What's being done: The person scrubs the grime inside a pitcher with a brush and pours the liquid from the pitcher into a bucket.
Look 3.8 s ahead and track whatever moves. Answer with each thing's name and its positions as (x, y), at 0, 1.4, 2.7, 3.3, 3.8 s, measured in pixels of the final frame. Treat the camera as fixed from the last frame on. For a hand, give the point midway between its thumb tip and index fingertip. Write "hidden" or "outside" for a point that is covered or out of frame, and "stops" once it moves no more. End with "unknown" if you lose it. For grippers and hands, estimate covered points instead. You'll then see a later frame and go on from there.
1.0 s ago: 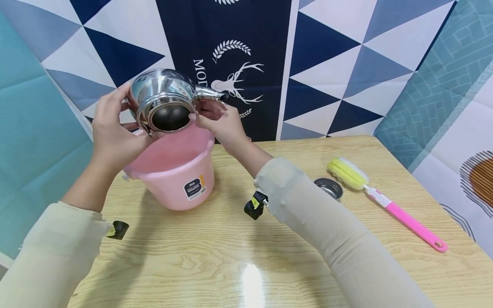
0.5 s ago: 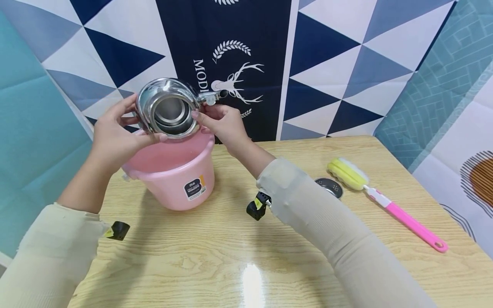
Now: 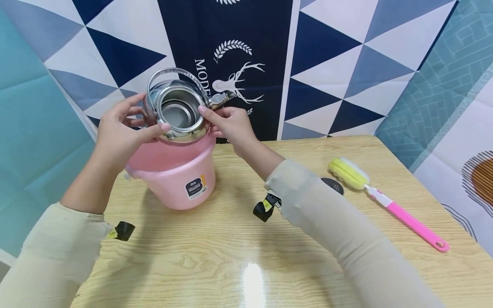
stainless steel kettle: (177, 112) (236, 126) (264, 166) (264, 178) (265, 180)
left hand: (165, 107) (221, 115) (256, 159) (257, 172) (258, 171)
right hand: (212, 112) (274, 122) (296, 165) (292, 178) (291, 182)

